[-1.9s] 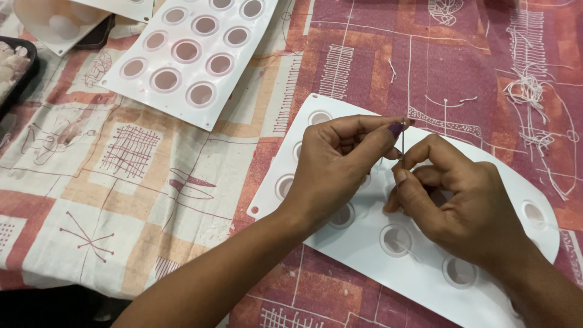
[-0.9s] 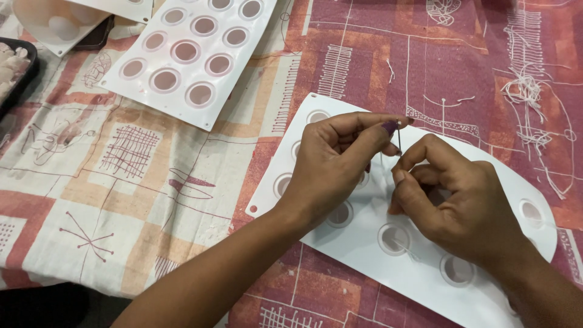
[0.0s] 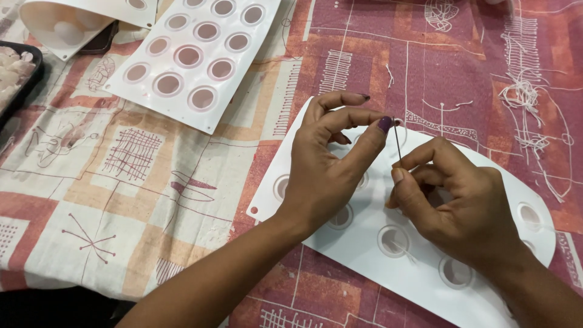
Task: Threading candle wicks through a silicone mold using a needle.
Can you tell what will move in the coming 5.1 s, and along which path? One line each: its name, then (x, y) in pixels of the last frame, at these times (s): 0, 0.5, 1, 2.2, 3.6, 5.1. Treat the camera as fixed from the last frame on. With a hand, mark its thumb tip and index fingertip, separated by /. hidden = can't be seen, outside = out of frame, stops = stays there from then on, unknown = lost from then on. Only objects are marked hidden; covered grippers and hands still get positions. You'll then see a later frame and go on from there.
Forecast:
white silicone mold with round cavities: (398, 199) (398, 199) (398, 199) (420, 188) (398, 197) (370, 164)
metal needle: (398, 145) (407, 138) (434, 135) outside (552, 141) (582, 152)
short white candle wick: (395, 121) (397, 115) (426, 125) outside outside outside
left hand: (385, 131)/(385, 123) (382, 125)/(382, 114) (295, 156)/(274, 118) (292, 229)/(311, 208) (275, 198)/(264, 182) (212, 133)/(194, 131)
right hand: (398, 177)/(403, 174) (406, 172)/(410, 169) (448, 134)/(447, 128) outside outside outside

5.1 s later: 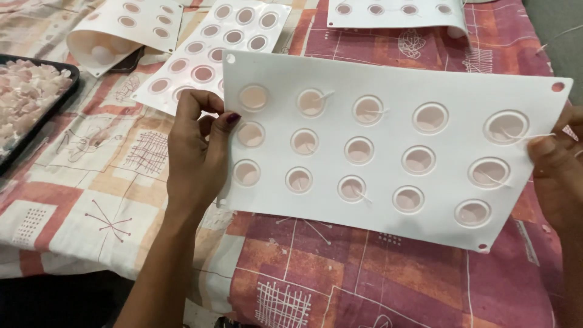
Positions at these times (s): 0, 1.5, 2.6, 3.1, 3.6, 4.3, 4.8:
white silicone mold with round cavities: (359, 150) (354, 156) (355, 167) (351, 169) stops
metal needle: (519, 138) (409, 213) (411, 237) (394, 226) hidden hidden (400, 174)
short white candle wick: (567, 141) hidden (453, 270) (422, 246) (412, 252) (407, 253) (396, 245)
left hand: (233, 115)/(220, 111) (352, 172)/(365, 180) (353, 197)/(372, 181) (356, 207)/(381, 190) (388, 223)/(400, 216) (394, 220)/(406, 209) (384, 215)/(402, 206)
right hand: (534, 140)/(537, 132) (425, 242)/(428, 221) (423, 262)/(422, 250) (400, 232)/(402, 226) (485, 193)/(487, 170) (388, 210)/(396, 208) (401, 142)/(392, 152)

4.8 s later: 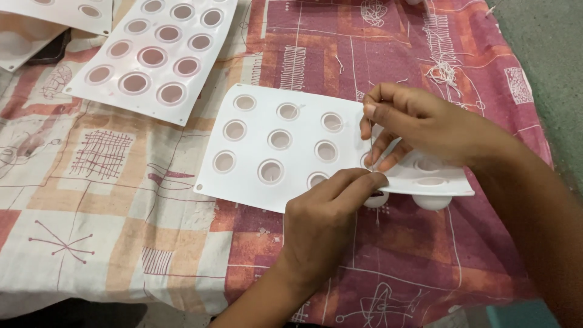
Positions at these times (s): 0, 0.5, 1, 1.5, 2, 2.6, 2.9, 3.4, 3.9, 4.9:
metal needle: (372, 146) (377, 150) hidden hidden hidden hidden hidden hidden hidden (408, 204)
short white candle wick: (376, 217) (383, 204) (389, 192) stops
short white candle wick: hidden hidden hidden hidden hidden hidden hidden (448, 96) (455, 85) hidden
left hand: (363, 189)/(381, 176) (371, 201)/(384, 182) (370, 226)/(375, 217) (366, 207)/(382, 191) (401, 252)/(392, 211) (440, 90)/(433, 89) (421, 90)/(421, 85) (422, 95)/(436, 84) (450, 87)/(447, 78) (383, 207)/(377, 199)
right hand: (370, 112)/(362, 124) (381, 100)/(372, 112) (391, 204)/(387, 176) (375, 180)/(385, 182) (458, 146)/(440, 135) (488, 96)/(487, 90) (483, 96)/(481, 89) (458, 99)/(461, 92) (456, 96)/(464, 90) (426, 225)/(427, 194)

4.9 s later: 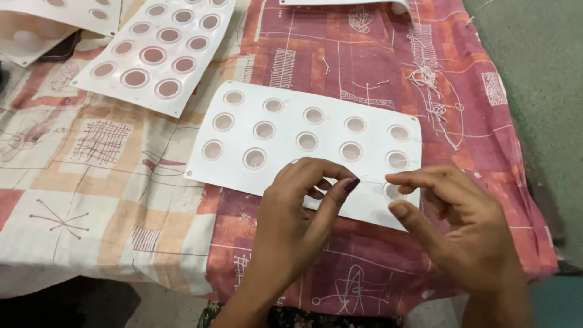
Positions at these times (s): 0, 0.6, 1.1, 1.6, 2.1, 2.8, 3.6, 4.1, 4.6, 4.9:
metal needle: (372, 182) (350, 210) (400, 228) (364, 213) (361, 205) (361, 96) (338, 88) (336, 94) stops
short white candle wick: hidden hidden (411, 237) (351, 194) (353, 189) (356, 78) (333, 73) (333, 77) stops
left hand: (349, 184)/(346, 178) (342, 217)/(348, 182) (339, 204)/(352, 200) (338, 197)/(352, 195) (343, 198)/(352, 189) (341, 85)/(355, 83) (322, 73)/(333, 78) (322, 77)/(332, 81) stops
right hand: (392, 206)/(395, 179) (368, 218)/(367, 206) (437, 238)/(419, 225) (367, 229)/(367, 216) (365, 222)/(366, 210) (365, 121)/(358, 118) (336, 103)/(330, 104) (335, 107)/(332, 107) (333, 108)/(331, 112) (334, 109)/(332, 112)

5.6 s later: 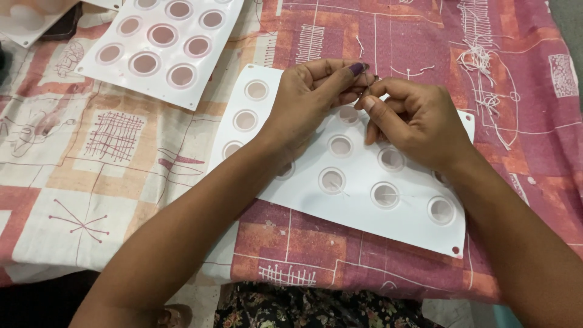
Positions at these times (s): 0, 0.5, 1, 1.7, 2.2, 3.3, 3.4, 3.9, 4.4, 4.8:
metal needle: (366, 89) (367, 87) (368, 84) (366, 83) (365, 79) hidden hidden (385, 68) (405, 70) (423, 72)
short white candle wick: (368, 67) (365, 67) (367, 67) (365, 68) (362, 62) (340, 96) (340, 94) (362, 97) (363, 97) (370, 95)
left hand: (354, 67)/(366, 73) (352, 66)/(365, 71) (355, 68)/(367, 74) (354, 69)/(368, 74) (349, 67)/(367, 65) (333, 100)/(329, 93) (335, 99)/(333, 90) (356, 94)/(351, 86) (355, 96)/(352, 86) (359, 91)/(370, 72)
right hand: (368, 104)/(362, 109) (370, 102)/(362, 109) (369, 101)/(361, 109) (368, 101)/(359, 108) (367, 102)/(357, 106) (389, 90)/(386, 89) (380, 99)/(381, 93) (364, 112)/(373, 85) (366, 110)/(369, 99) (378, 97)/(374, 96)

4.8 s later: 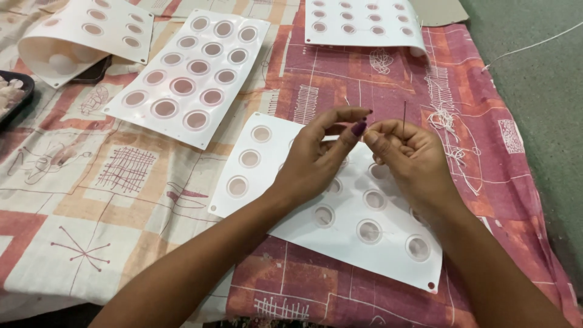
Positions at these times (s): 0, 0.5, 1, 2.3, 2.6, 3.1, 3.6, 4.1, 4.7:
metal needle: (404, 118) (399, 114) hidden (369, 121) (368, 128) (367, 131) (366, 133) stops
left hand: (358, 129)/(365, 116) (359, 134)/(367, 128) (360, 141)/(365, 140) (353, 128)/(360, 120) (354, 129)/(359, 122) (355, 131)/(360, 124) (356, 134)/(358, 127) stops
right hand: (371, 135)/(367, 134) (377, 143)/(370, 134) (370, 145)/(368, 130) (376, 137)/(374, 135) (371, 140)/(371, 136) (371, 145)/(369, 140) stops

